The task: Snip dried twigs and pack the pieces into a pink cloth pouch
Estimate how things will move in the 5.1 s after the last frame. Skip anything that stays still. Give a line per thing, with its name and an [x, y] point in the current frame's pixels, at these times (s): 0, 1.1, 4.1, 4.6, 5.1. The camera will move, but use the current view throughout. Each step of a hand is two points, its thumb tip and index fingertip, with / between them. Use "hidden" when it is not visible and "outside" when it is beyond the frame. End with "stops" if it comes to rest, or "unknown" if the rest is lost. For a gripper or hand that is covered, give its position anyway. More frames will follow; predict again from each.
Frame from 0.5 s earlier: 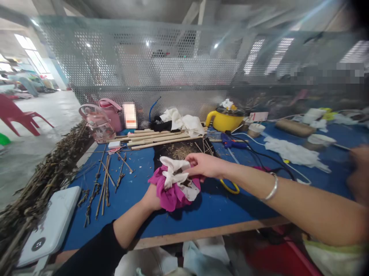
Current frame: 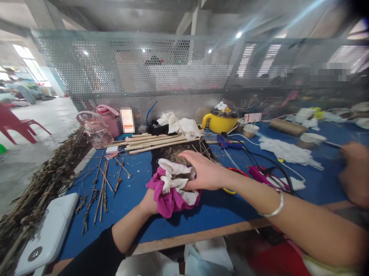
right hand: [183, 184]/[179, 159] [176, 188]/[171, 185] [160, 245]/[168, 235] [177, 185]/[169, 184] [173, 183]/[172, 184]

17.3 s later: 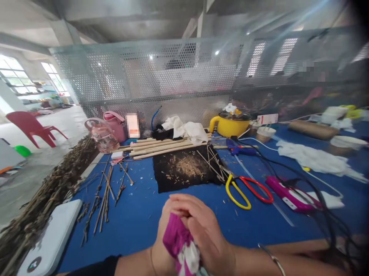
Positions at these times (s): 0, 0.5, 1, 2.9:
pink cloth pouch with white lining: [182, 244] [186, 189] [133, 175] [158, 195]
right hand: [185, 206]/[172, 198] [191, 156]/[185, 162] [170, 164]/[169, 166] [237, 181]/[244, 177]

